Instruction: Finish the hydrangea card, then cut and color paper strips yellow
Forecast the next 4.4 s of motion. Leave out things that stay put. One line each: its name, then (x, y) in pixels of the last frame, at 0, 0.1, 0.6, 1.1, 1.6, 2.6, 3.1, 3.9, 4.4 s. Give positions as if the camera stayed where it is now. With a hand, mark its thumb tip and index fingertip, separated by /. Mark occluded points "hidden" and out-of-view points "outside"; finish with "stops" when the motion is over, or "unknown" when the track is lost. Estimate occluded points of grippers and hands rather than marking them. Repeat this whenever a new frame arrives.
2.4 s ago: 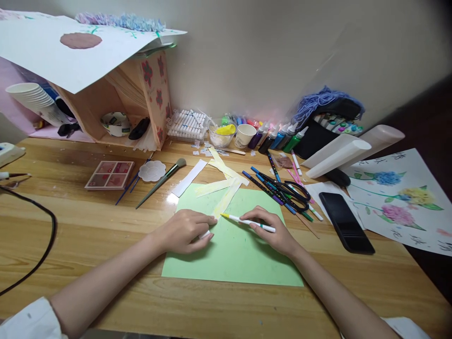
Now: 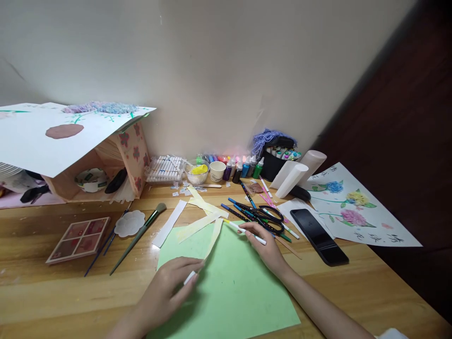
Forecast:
white marker with yellow tip: (245, 233) (247, 232) (237, 246) (229, 252) (231, 256) (232, 245) (234, 242) (238, 242) (242, 242)
white marker cap: (189, 278) (197, 263) (173, 261) (181, 267) (195, 271) (199, 278) (199, 276) (198, 275) hidden
paper strip, colored yellow: (213, 240) (212, 243) (201, 241) (200, 247) (203, 245) (203, 246) (203, 246) (204, 245) hidden
left hand: (195, 276)/(206, 269) (190, 260)/(200, 268) (183, 253)/(188, 261) (188, 261)/(184, 283) (196, 274)/(197, 276) (201, 282)/(204, 271) stops
right hand: (246, 231)/(240, 229) (247, 230)/(242, 228) (238, 247)/(231, 244) (230, 255)/(221, 250) (232, 259)/(224, 254) (234, 248)/(226, 242) (233, 245)/(226, 238) (238, 243)/(232, 240) (242, 242)/(235, 237)

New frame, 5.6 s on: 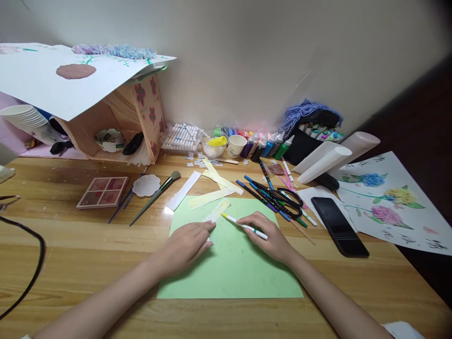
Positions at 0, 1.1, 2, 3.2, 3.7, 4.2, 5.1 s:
white marker with yellow tip: (244, 227) (236, 229) (241, 228) (234, 232) (230, 240) (230, 241) (236, 233)
left hand: (210, 245)/(215, 235) (208, 242)/(209, 239) (208, 245)/(207, 243) (207, 244)/(208, 242) (208, 245)/(208, 243) (203, 240)/(202, 242) (206, 242)/(202, 244)
right hand: (247, 227)/(238, 224) (239, 232)/(230, 225) (242, 230)/(233, 221) (237, 235)/(226, 227) (232, 242)/(220, 235) (233, 245)/(221, 239) (238, 239)/(229, 237)

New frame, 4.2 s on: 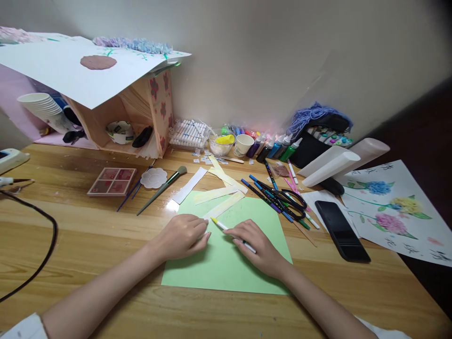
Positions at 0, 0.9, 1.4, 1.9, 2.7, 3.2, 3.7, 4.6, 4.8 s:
white marker with yellow tip: (234, 235) (239, 228) (241, 224) (244, 228) (237, 236) (239, 233) (236, 229) (262, 210) (262, 213)
paper strip, colored yellow: (223, 206) (229, 202) (231, 202) (229, 203) (228, 206) (229, 205) (229, 205) (226, 194) (223, 198)
left hand: (208, 232)/(206, 235) (210, 234)/(206, 236) (212, 236)/(209, 236) (213, 236)/(209, 238) (211, 232)/(207, 232) (211, 235)/(206, 234) (214, 242)/(209, 240) (201, 215)/(198, 217) (185, 194)/(185, 195)
right hand: (237, 240)/(225, 233) (242, 234)/(233, 232) (242, 229)/(234, 228) (244, 232)/(235, 233) (240, 240)/(229, 239) (242, 236)/(232, 236) (239, 234)/(230, 232) (262, 212)/(255, 207) (260, 215)/(253, 210)

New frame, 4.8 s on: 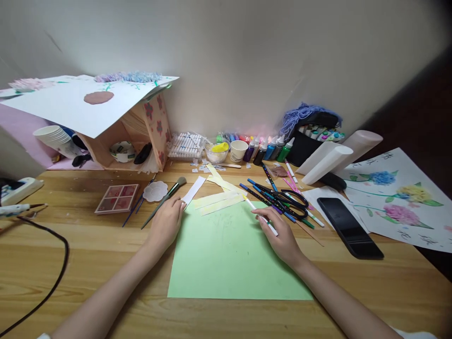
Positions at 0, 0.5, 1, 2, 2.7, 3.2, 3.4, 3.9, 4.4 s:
white marker with yellow tip: (261, 216) (260, 217) (258, 217) (249, 231) (250, 223) (259, 210) (259, 210) (261, 214) (263, 218)
white paper strip, colored yellow: (193, 191) (186, 190) (188, 190) (227, 217) stops
left hand: (185, 204)/(185, 205) (181, 205)/(184, 207) (183, 202)/(186, 204) (211, 241)/(217, 240) stops
right hand: (259, 218)/(252, 214) (259, 219)/(252, 215) (257, 219)/(249, 216) (251, 232)/(243, 232) (253, 225)/(245, 223) (261, 212)/(254, 209) (261, 211)/(254, 208) (262, 216)/(254, 214) (264, 217)/(257, 216)

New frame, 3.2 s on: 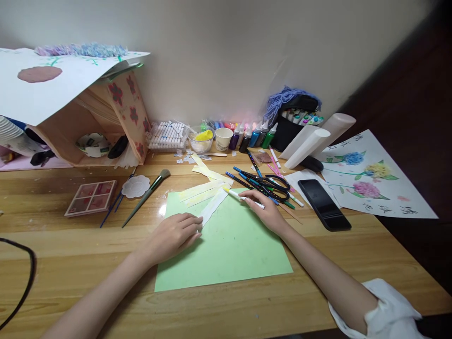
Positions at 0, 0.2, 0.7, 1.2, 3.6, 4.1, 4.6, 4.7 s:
white marker with yellow tip: (244, 198) (244, 198) (246, 201) (248, 205) (227, 228) (232, 227) (232, 231) (225, 237)
left hand: (200, 234)/(202, 232) (199, 234)/(202, 232) (199, 234)/(201, 232) (198, 234)/(203, 231) (198, 243)/(192, 245) (199, 241)/(191, 244) unknown
right hand: (246, 200)/(239, 197) (246, 198)/(239, 196) (247, 203)/(240, 201) (249, 204)/(243, 203) (230, 235)/(219, 236) (234, 238)/(228, 241) (234, 239)/(230, 244) (232, 244)/(227, 248)

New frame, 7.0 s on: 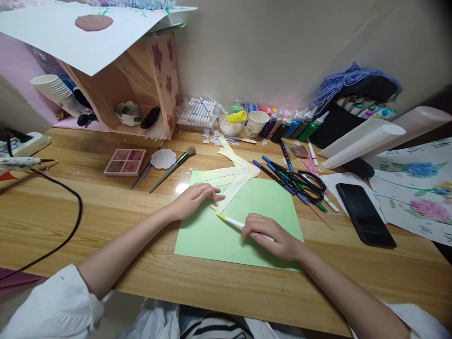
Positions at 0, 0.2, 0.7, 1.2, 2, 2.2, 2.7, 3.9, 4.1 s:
white marker with yellow tip: (245, 228) (245, 228) (249, 227) (256, 219) (272, 201) (259, 208) (259, 204) (258, 209) (259, 210)
white paper strip, colored yellow: (232, 191) (232, 190) (232, 192) (233, 190) (235, 191) (231, 197) (232, 194) (239, 182) (239, 182)
plain white paper strip: hidden hidden hidden hidden hidden hidden hidden (228, 194) (228, 204)
left hand: (214, 189)/(221, 203) (214, 189)/(220, 202) (214, 189)/(218, 203) (213, 189)/(219, 200) (221, 200)/(217, 206) (215, 196)/(208, 203) (216, 205)/(206, 205) (222, 213)/(218, 218) (218, 217)/(218, 223)
right hand: (249, 231)/(244, 242) (249, 231)/(245, 242) (253, 228)/(250, 238) (259, 221)/(256, 233) (273, 206)/(265, 211) (261, 212)/(253, 218) (260, 208)/(252, 213) (261, 214)/(252, 218) (262, 214)/(252, 217)

